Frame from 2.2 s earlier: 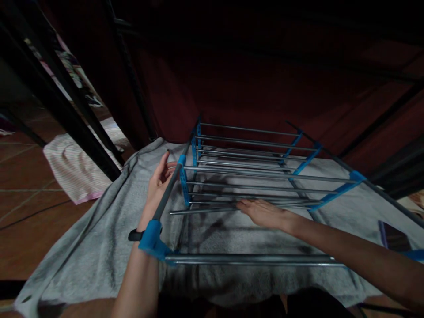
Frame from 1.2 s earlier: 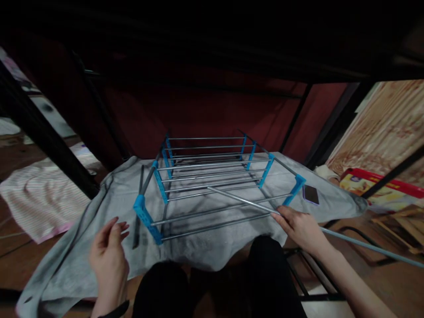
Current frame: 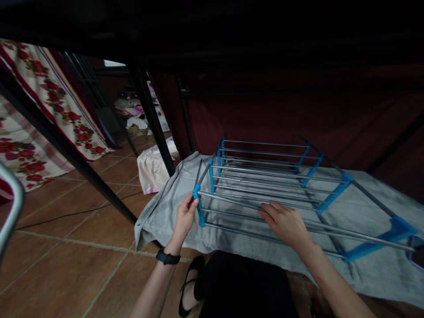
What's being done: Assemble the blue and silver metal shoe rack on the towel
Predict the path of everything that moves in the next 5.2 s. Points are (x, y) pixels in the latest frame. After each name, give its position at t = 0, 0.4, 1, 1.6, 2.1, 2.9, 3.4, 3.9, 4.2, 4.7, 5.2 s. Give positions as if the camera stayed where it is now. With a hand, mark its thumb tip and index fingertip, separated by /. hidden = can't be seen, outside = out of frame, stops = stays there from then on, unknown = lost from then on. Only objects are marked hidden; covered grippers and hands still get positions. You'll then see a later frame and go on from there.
silver metal rod: (272, 213) (272, 212) (270, 207) (274, 209) (280, 205) (276, 200) (276, 202) (273, 202) (270, 202) stops
blue and silver shoe rack: (265, 184) (266, 183) (267, 182) (268, 184) (275, 178) (271, 175) (268, 176) stops
left hand: (198, 200)/(198, 193) (200, 204)/(199, 195) (200, 202)/(200, 197) (200, 203)/(199, 197) (244, 210)/(253, 195) (250, 204)/(260, 199) (249, 205)/(259, 199) (248, 204)/(258, 198) (247, 204)/(256, 199) (245, 205)/(253, 200) (241, 204)/(255, 199)
right hand: (261, 213)/(261, 209) (261, 213)/(260, 209) (262, 211)/(260, 205) (258, 209)/(258, 207) (263, 208)/(264, 205) (393, 232)/(393, 219) (381, 229)/(377, 220) (381, 229)/(376, 220) (381, 228)/(377, 219) (380, 228)/(375, 220) (381, 233)/(375, 221)

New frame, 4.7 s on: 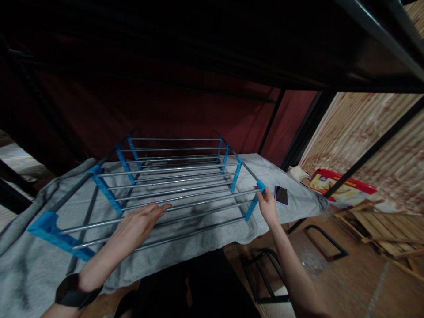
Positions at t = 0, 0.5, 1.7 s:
silver metal rod: (184, 203) (184, 204) (174, 211)
blue and silver shoe rack: (182, 177) (182, 178) (175, 184)
left hand: (156, 216)/(168, 205) (148, 218)/(168, 204) (117, 227)/(131, 214)
right hand: (257, 192)/(256, 187) (258, 195)/(256, 188) (238, 204)/(235, 193)

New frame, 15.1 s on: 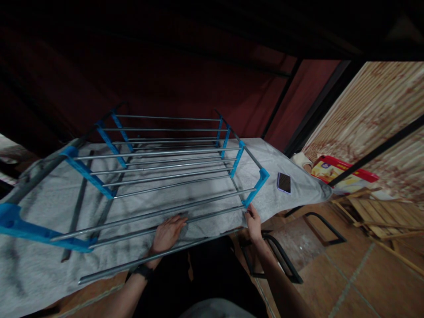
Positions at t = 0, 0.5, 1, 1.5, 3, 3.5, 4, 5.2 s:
silver metal rod: (180, 248) (180, 248) (180, 248) (180, 248) hidden (171, 212) (171, 208) (168, 209)
left hand: (184, 224)/(188, 219) (184, 223)/(188, 220) (184, 223)/(188, 219) (184, 222)/(189, 220) (114, 273)/(126, 260) (11, 256)/outside (15, 241)/(2, 227) (20, 243)/(4, 226)

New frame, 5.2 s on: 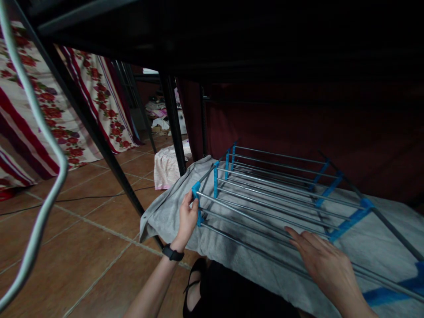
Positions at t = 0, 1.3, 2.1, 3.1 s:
silver metal rod: (268, 227) (274, 220) (277, 218) (277, 217)
blue and silver shoe rack: (272, 193) (277, 187) (280, 188) (282, 188)
left hand: (197, 200)/(195, 189) (346, 251)/(356, 248) (342, 245)/(352, 250) (341, 244)/(349, 245)
right hand: (294, 246)/(287, 229) (287, 225)/(282, 213) outside (421, 285)/(421, 265)

